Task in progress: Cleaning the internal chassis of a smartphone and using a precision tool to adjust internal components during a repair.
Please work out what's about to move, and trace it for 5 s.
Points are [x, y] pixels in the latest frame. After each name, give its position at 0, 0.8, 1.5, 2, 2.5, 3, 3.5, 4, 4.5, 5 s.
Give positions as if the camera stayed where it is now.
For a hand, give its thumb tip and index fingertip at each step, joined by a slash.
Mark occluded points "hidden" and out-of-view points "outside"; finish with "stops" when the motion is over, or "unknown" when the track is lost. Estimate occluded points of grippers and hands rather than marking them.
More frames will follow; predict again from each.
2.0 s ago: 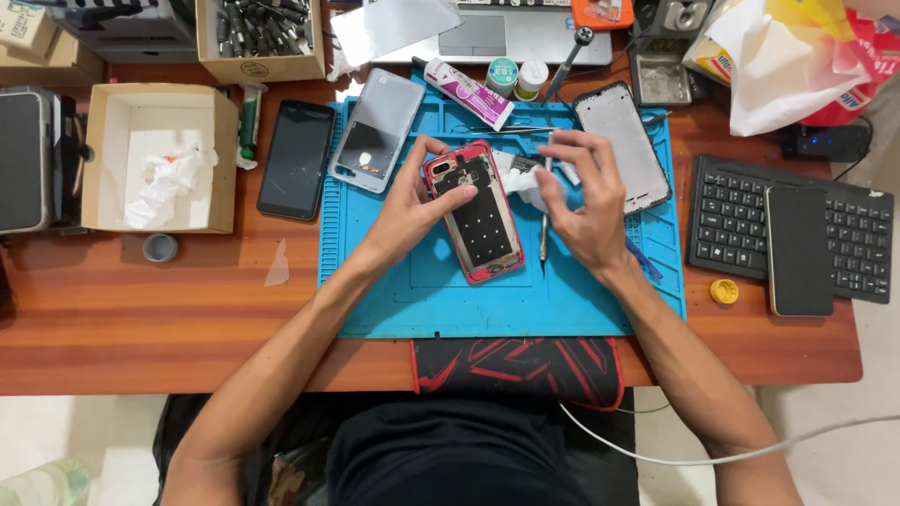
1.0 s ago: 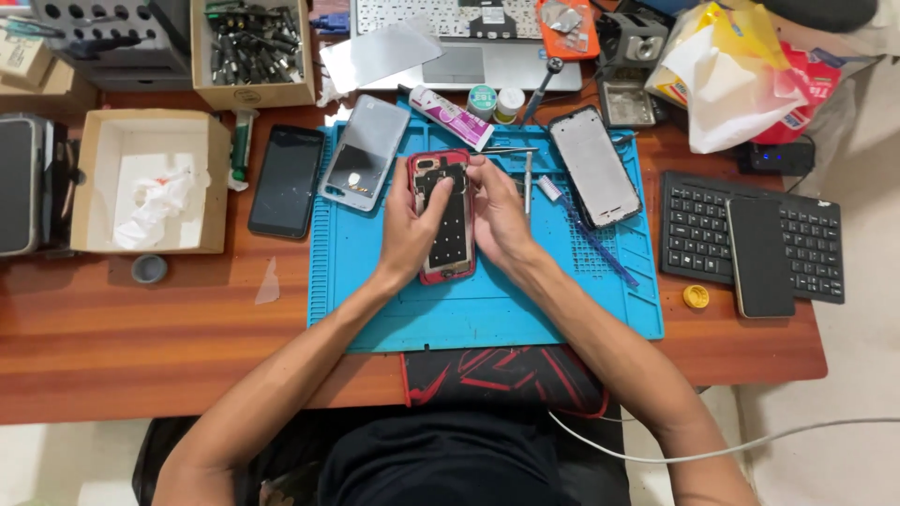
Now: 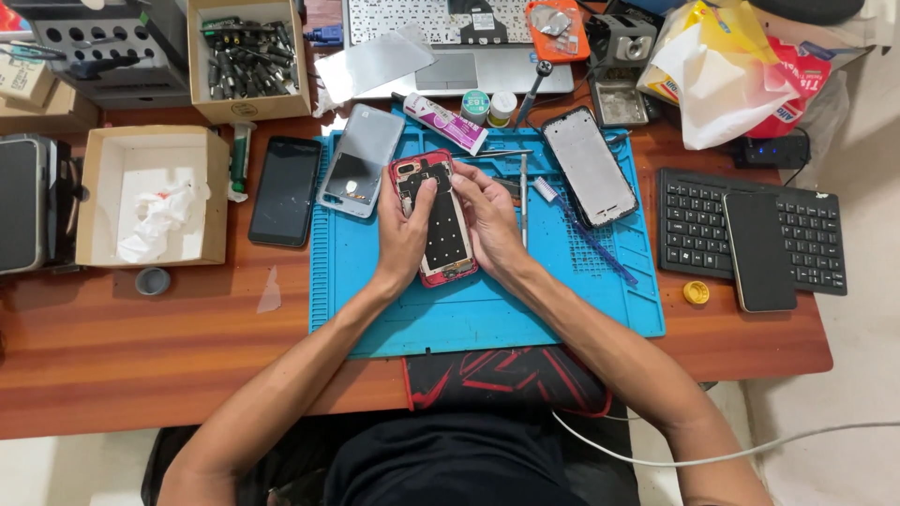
red smartphone chassis: [436, 219] [440, 229] [436, 234] [437, 234] [437, 237] [438, 236] [438, 238] [438, 238] [444, 247] [453, 248]
left hand: [430, 175]/[426, 173] [442, 190]/[435, 174] [443, 187]/[439, 186] [446, 186]/[442, 184] [446, 188]/[441, 187] [447, 187]/[441, 185] [448, 189]/[443, 185] [446, 189]/[440, 186] [468, 196]/[464, 188] [472, 224]/[465, 199]
right hand: [454, 181]/[446, 164] [478, 172]/[480, 187] [457, 190]/[450, 186] [458, 192]/[450, 188] [459, 193]/[450, 189] [459, 192]/[452, 188] [461, 194]/[454, 190] [464, 200]/[457, 196] [476, 191]/[466, 174] [475, 189]/[471, 186]

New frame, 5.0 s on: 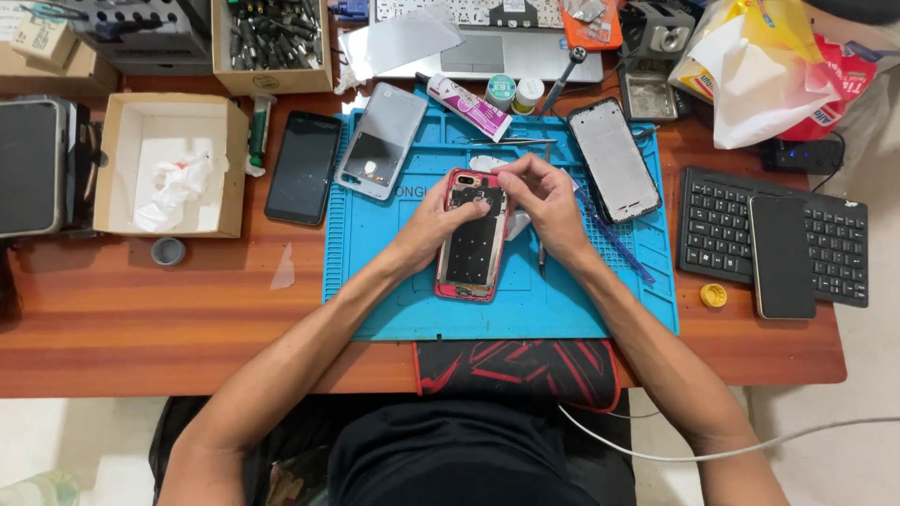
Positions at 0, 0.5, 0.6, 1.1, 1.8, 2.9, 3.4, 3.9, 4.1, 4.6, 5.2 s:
red smartphone chassis: [471, 236] [446, 229] [441, 227] [460, 218] [458, 217] [476, 229] [474, 238] stops
silver precision knife: [541, 253] [541, 253] [541, 253] [541, 253] [565, 192] [595, 197] [539, 257] [533, 261] [535, 261] [531, 258] [527, 250]
left hand: [493, 212]/[486, 187] [469, 204]/[461, 157] [468, 197]/[449, 152] [484, 214]/[459, 167] [482, 228]/[450, 166] [461, 203]/[460, 180] [470, 209]/[465, 194] stops
right hand: [497, 177]/[493, 173] [580, 133]/[580, 135] [585, 132]/[592, 156] [545, 185]/[558, 175] [560, 163]/[571, 148] [558, 162]/[565, 166] [504, 225]/[502, 211] [499, 229]/[495, 222] [499, 231]/[498, 224] [493, 228]/[496, 226] [490, 224]/[495, 221]

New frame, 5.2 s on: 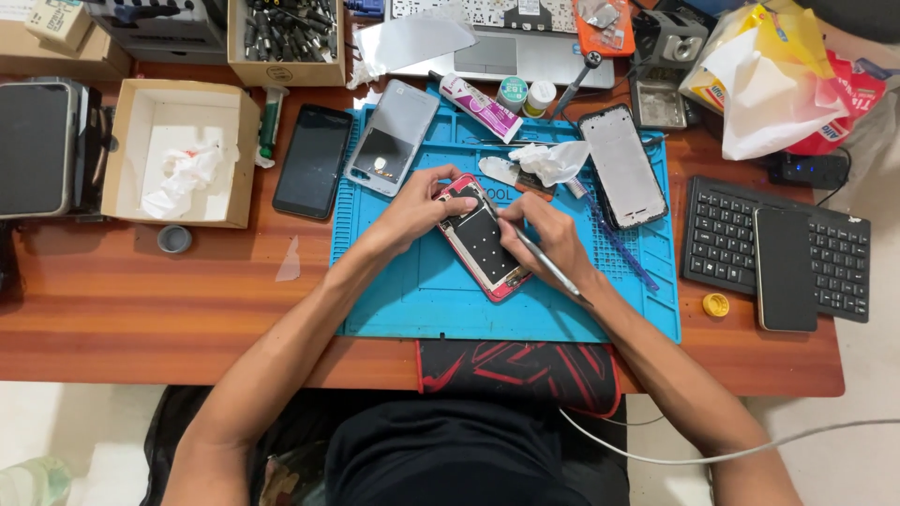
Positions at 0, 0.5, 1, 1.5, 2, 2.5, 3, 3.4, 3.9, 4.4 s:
red smartphone chassis: [482, 238] [482, 237] [483, 238] [484, 238] [483, 238] [484, 240] [479, 219] [481, 210] [481, 212] [483, 217]
silver precision knife: [536, 250] [537, 254] [548, 264] [543, 258] [539, 254] [538, 251] [563, 241] [547, 247] stops
left hand: [478, 205]/[473, 194] [478, 205]/[474, 194] [481, 206]/[475, 195] [480, 206]/[475, 194] [480, 205]/[474, 193] [481, 205]/[476, 195] [487, 187]/[480, 169] stops
right hand: [500, 222]/[504, 220] [501, 220]/[504, 220] [506, 226]/[509, 225] [503, 220]/[509, 223] [501, 218]/[508, 220] [501, 219]/[506, 217] [524, 195]/[526, 188] [514, 205]/[519, 200] stops

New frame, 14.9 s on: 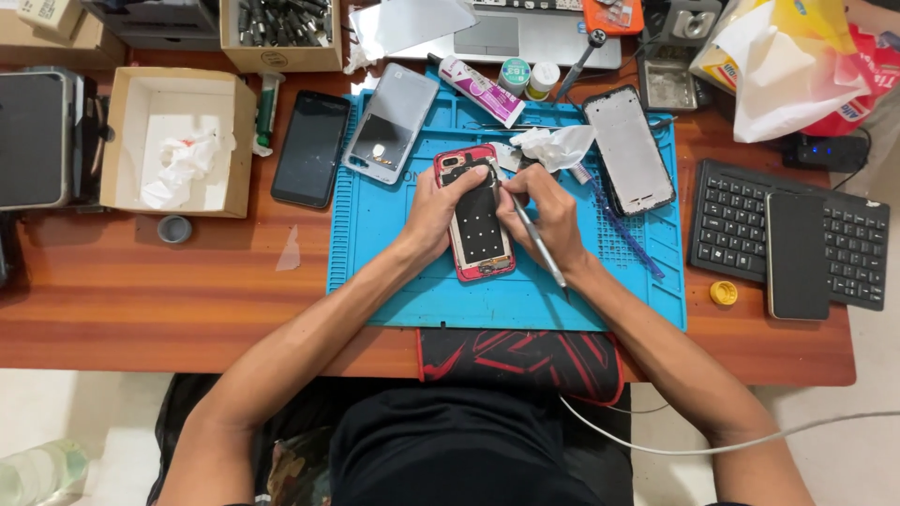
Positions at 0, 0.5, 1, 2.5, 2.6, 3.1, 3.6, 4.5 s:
silver precision knife: [536, 238] [563, 241] [559, 238] [552, 236] [548, 235] [542, 236] stops
right hand: [504, 188]/[507, 189] [536, 200]/[551, 200] [540, 189]/[536, 190] [512, 192]/[520, 187] [510, 193]/[516, 189] [504, 193]/[511, 194] stops

